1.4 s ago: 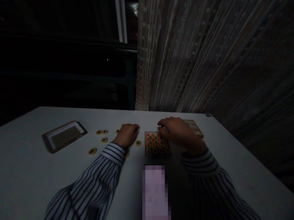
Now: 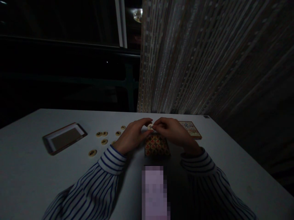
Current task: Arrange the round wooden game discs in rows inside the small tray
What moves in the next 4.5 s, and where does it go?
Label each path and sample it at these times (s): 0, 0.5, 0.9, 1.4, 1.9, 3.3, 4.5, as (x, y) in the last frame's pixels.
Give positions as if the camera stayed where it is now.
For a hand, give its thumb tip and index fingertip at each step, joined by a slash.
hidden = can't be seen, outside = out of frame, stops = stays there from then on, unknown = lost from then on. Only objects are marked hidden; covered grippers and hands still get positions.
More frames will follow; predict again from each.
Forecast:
round wooden game disc: (150, 126) (151, 127) (151, 127) (151, 128) (151, 130) (149, 134) hidden
left hand: (152, 131)/(153, 120) (153, 131)/(154, 122) (154, 130)/(154, 124) (152, 126)/(152, 127) (151, 127)/(152, 127) (147, 133)/(149, 129) (142, 133)/(145, 128)
right hand: (155, 127)/(153, 127) (156, 127)/(153, 125) (155, 126)/(151, 126) (155, 128)/(150, 126) (156, 128)/(150, 126) (148, 138)/(148, 133) (149, 150)/(152, 149)

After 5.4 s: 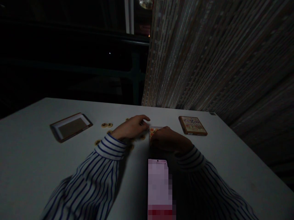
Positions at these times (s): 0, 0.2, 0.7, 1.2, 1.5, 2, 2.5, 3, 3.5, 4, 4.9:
left hand: (148, 126)/(151, 122) (148, 126)/(151, 122) (149, 126)/(151, 121) (144, 121)/(146, 117) (138, 114)/(139, 111) (132, 106)/(132, 105) (126, 100)/(127, 101) (111, 93)/(112, 94) (101, 87)/(102, 90) (76, 81)/(81, 82) (77, 82)/(75, 80)
right hand: (155, 142)/(155, 144) (155, 142)/(155, 144) (155, 143)/(155, 145) (160, 135)/(160, 138) (161, 130)/(159, 133) (162, 125)/(159, 126) (163, 121)/(160, 122) (162, 120)/(161, 121) (161, 119)/(162, 121) (162, 116)/(158, 113) (151, 108)/(148, 104)

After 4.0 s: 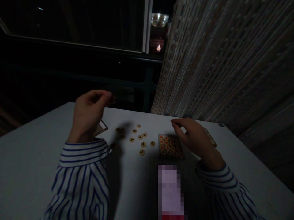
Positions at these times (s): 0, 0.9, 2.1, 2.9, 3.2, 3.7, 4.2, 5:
round wooden game disc: (122, 137) (122, 137) hidden (122, 136) (124, 135) (128, 132) (135, 135) (146, 144)
left hand: (111, 94)/(112, 95) (110, 95)/(108, 93) (124, 134)/(122, 130) (124, 139)/(125, 134) (125, 137)/(125, 132) (130, 134)/(128, 128) (140, 137)/(136, 133) (151, 146)/(147, 141)
right hand: (175, 125)/(171, 122) (166, 118)/(162, 114) (157, 123)/(155, 120) (153, 129)/(151, 125) (153, 129)/(151, 126) (153, 129)/(151, 126) (152, 131)/(150, 127) (168, 149)/(164, 146)

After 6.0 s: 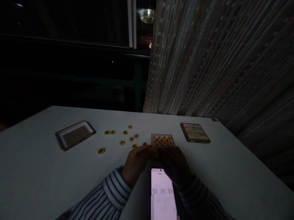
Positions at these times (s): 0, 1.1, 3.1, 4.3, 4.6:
right hand: (161, 156)/(157, 152) (157, 158)/(155, 155) (153, 154)/(152, 154) (157, 147)/(156, 145) (158, 147)/(156, 146)

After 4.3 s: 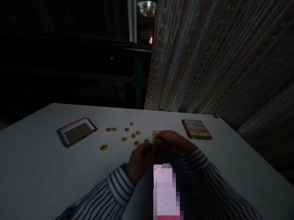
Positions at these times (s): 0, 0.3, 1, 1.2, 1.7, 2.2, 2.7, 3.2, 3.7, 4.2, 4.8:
round wooden game disc: (157, 141) (158, 142) (156, 147) (156, 147) (156, 147) (157, 149) stops
left hand: (151, 149)/(155, 147) (152, 149)/(155, 147) (152, 150)/(154, 147) (152, 150)/(155, 147) (152, 150)/(155, 147) (152, 152)/(155, 147) (153, 156)/(156, 148) (153, 156)/(156, 149) (153, 154)/(156, 149) (152, 154)/(156, 149) (135, 143)/(135, 141)
right hand: (159, 143)/(158, 142) (159, 143)/(158, 143) (160, 143)/(160, 145) (160, 143)/(161, 146) (160, 144)/(160, 146) (163, 139)/(164, 141) (181, 143)/(178, 138) (179, 146)/(174, 141) (179, 147)/(173, 141) (179, 146)/(173, 141) (181, 145)/(176, 139)

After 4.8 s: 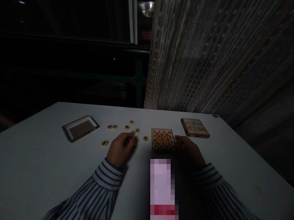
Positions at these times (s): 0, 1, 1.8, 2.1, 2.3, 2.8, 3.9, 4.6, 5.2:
round wooden game disc: hidden (135, 148) (138, 146) (143, 148) (146, 149) (149, 151) (153, 151) (160, 145) (163, 137)
left hand: (134, 138)/(134, 137) (135, 151)/(136, 145) (139, 149)/(140, 142) (145, 151)/(144, 145) (147, 154)/(146, 146) (150, 156)/(150, 148) (153, 151)/(152, 149) (159, 144)/(160, 141) (149, 140)/(149, 139)
right hand: (178, 142)/(174, 136) (161, 151)/(157, 148) (164, 150)/(159, 150) (162, 152)/(158, 151) (160, 153)/(156, 150) (156, 158)/(152, 151) (156, 158)/(154, 153) (162, 150)/(159, 144) (163, 141)/(162, 135)

